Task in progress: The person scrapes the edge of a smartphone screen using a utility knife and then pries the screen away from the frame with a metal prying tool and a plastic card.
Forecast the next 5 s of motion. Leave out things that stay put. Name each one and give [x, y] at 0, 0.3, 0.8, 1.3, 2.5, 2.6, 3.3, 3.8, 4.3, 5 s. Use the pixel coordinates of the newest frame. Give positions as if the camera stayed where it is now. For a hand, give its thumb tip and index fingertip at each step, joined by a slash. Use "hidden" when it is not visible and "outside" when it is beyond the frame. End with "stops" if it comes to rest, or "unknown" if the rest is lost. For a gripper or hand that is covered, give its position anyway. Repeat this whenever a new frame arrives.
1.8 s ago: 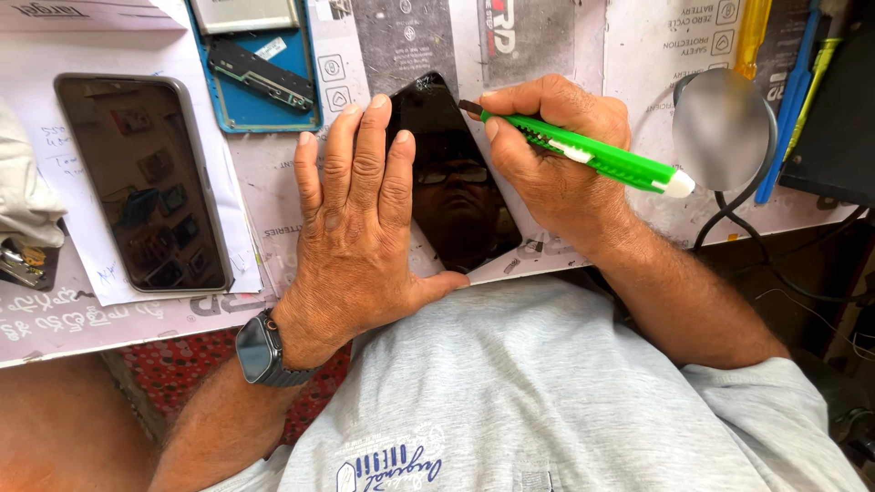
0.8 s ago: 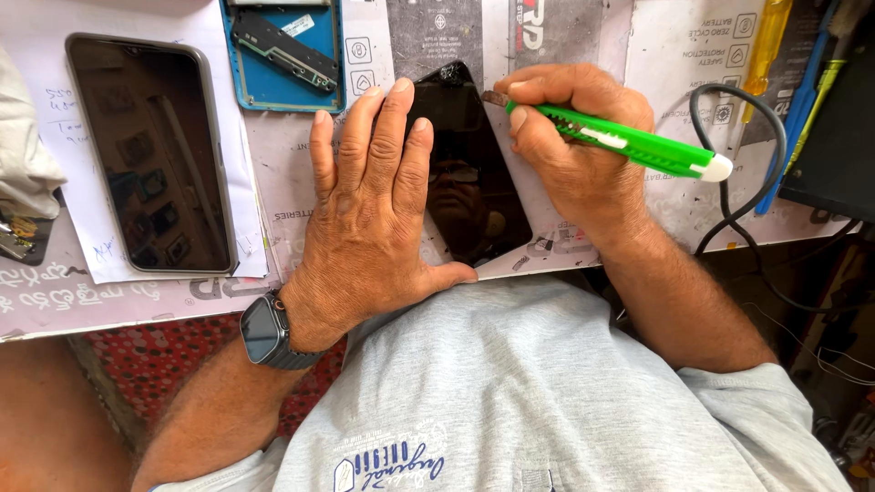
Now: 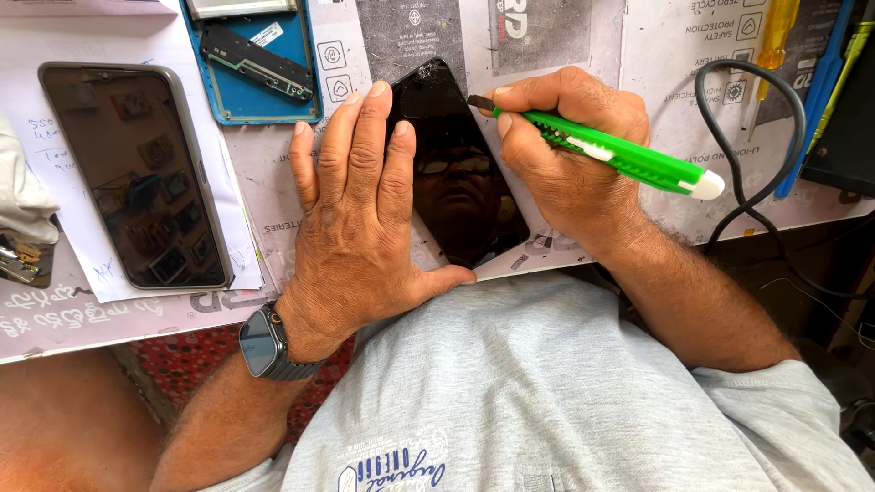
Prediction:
green utility knife: [604, 149] [610, 153] [617, 171] [619, 184] [626, 166] [623, 174] [626, 169] [633, 162] [636, 125] [632, 129]
right hand: [514, 113]/[506, 106] [520, 118]/[509, 107] [530, 133]/[521, 123] [533, 146]/[524, 137] [532, 140]/[526, 130] [534, 139]/[530, 135] [527, 141]/[524, 135] [531, 138]/[527, 134] [531, 128]/[527, 111] [543, 122]/[543, 122]

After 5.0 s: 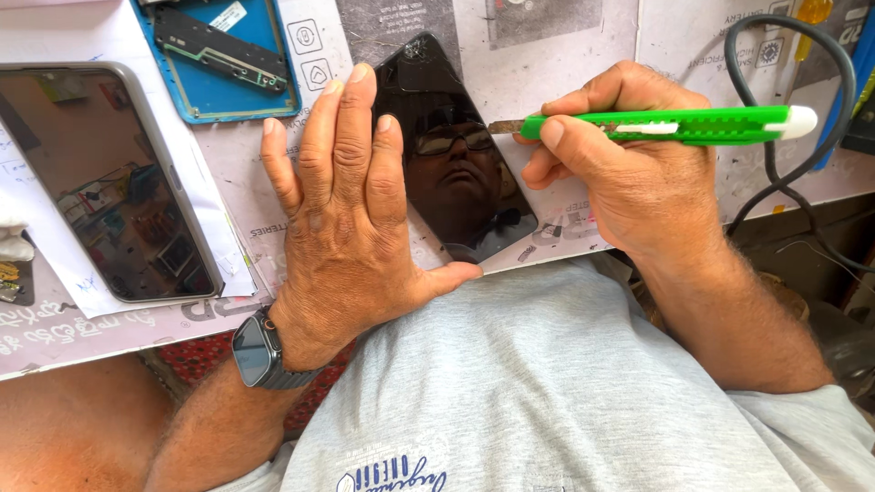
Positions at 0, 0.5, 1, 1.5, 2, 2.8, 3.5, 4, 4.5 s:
green utility knife: [659, 126] [656, 138] [660, 143] [659, 147] [661, 153] [661, 162] [664, 165] [667, 143] [666, 124]
left hand: [480, 272]/[393, 121] [479, 274]/[393, 121] [479, 272]/[396, 123] [473, 272]/[396, 120] [471, 270]/[395, 121] [472, 270]/[395, 119] [465, 272]/[392, 120] stops
right hand: [556, 118]/[556, 118] [556, 129]/[559, 125] [558, 136]/[561, 133] [557, 142]/[560, 138] [562, 147]/[561, 143] [563, 155]/[562, 152] [567, 159]/[565, 154] [577, 148]/[566, 141] [580, 134]/[582, 129]

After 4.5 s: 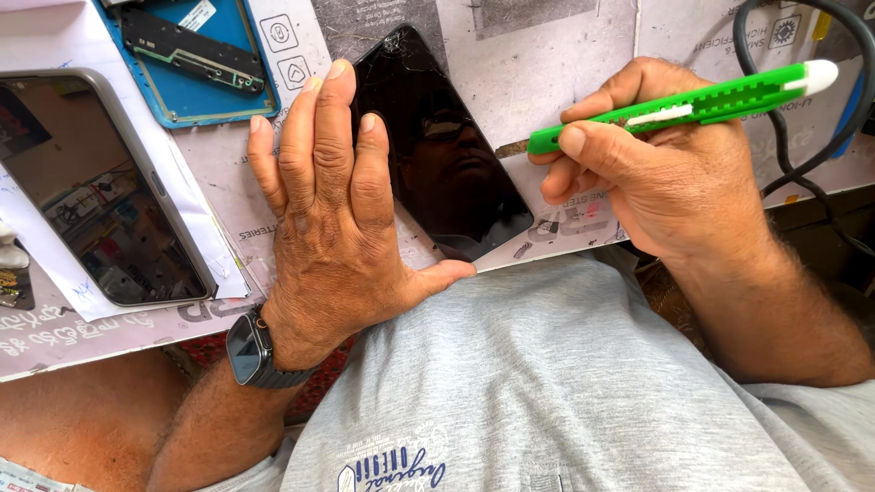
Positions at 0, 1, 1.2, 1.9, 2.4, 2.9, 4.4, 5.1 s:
green utility knife: [673, 111] [670, 162] [676, 175] [678, 183] [685, 200] [684, 212] [706, 181] [661, 156]
right hand: [578, 124]/[580, 119] [576, 155]/[582, 152] [580, 165]/[589, 165] [587, 172]/[593, 172] [594, 184]/[602, 183] [594, 194]/[600, 191] [635, 171]/[638, 164] [566, 139]/[574, 133]

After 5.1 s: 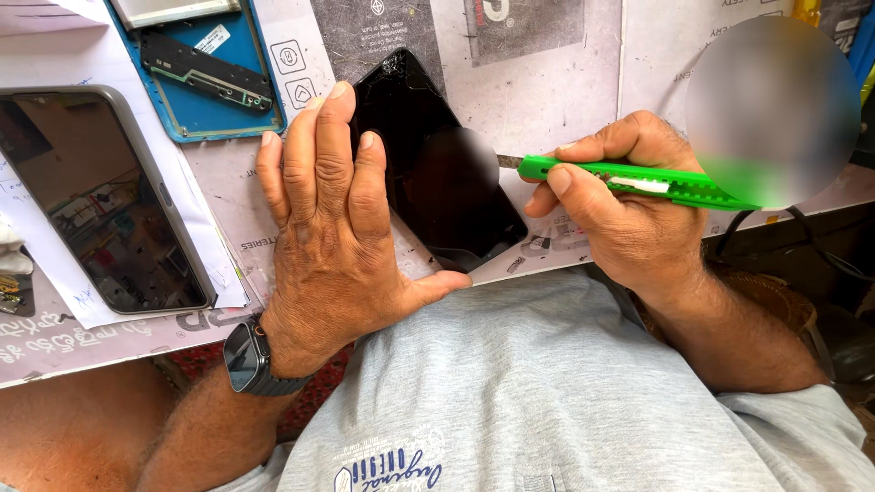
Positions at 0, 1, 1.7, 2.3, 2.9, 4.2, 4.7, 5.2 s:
green utility knife: [649, 184] [647, 185] [648, 189] [649, 189] [646, 189] [644, 158] [645, 173] [650, 162]

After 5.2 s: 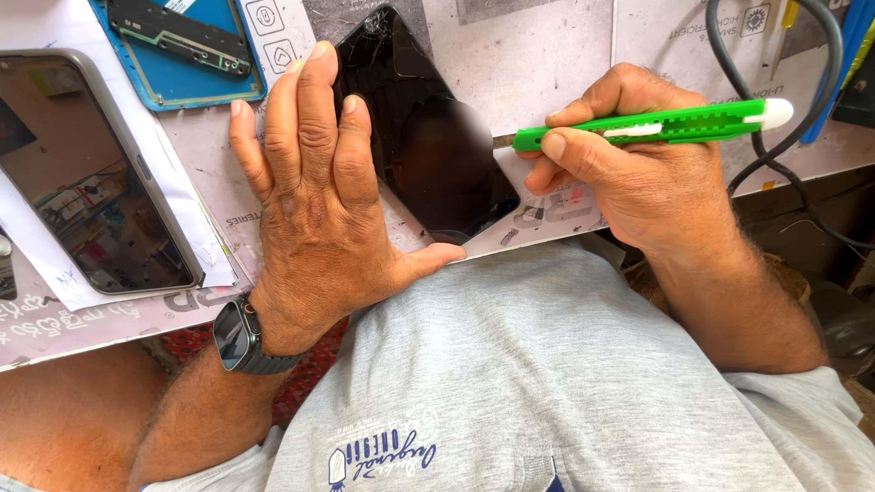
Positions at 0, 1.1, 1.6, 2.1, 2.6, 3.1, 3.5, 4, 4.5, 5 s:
green utility knife: [645, 127] [652, 129] [655, 121] [649, 95] [636, 67] [634, 56] [627, 43] [610, 28] [605, 11] outside
right hand: [558, 133]/[561, 129] [565, 136]/[568, 132] [566, 132]/[572, 125] [562, 116]/[565, 115] [547, 98]/[554, 98] [544, 88]/[552, 87] [533, 77]/[541, 77] [514, 63]/[533, 69] [507, 51]/[519, 52] [502, 42]/[512, 42]

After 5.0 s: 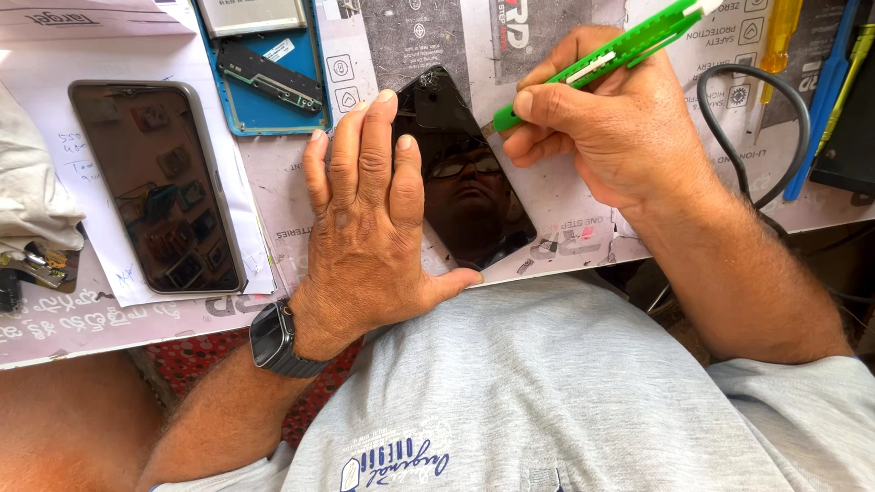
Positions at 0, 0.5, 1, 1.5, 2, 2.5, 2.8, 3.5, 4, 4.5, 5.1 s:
green utility knife: [602, 61] [604, 58] [617, 79] [616, 78] [610, 79] [615, 82] [618, 80] [614, 80] [613, 82] [614, 73] [617, 93]
left hand: [479, 282]/[414, 138] [479, 282]/[413, 139] [483, 274]/[413, 135] [481, 276]/[412, 134] [476, 280]/[412, 139] [479, 285]/[416, 137] [474, 281]/[434, 130] [468, 282]/[441, 135] [469, 282]/[439, 135] [468, 282]/[443, 134] [472, 280]/[425, 126]
right hand: [527, 91]/[535, 92] [527, 86]/[535, 87] [542, 94]/[549, 92] [544, 95]/[550, 89] [542, 99]/[548, 94] [543, 106]/[544, 96] [542, 103]/[544, 96] [538, 100]/[542, 94] [536, 100]/[537, 97] [534, 95]/[536, 89] [541, 107]/[543, 101]

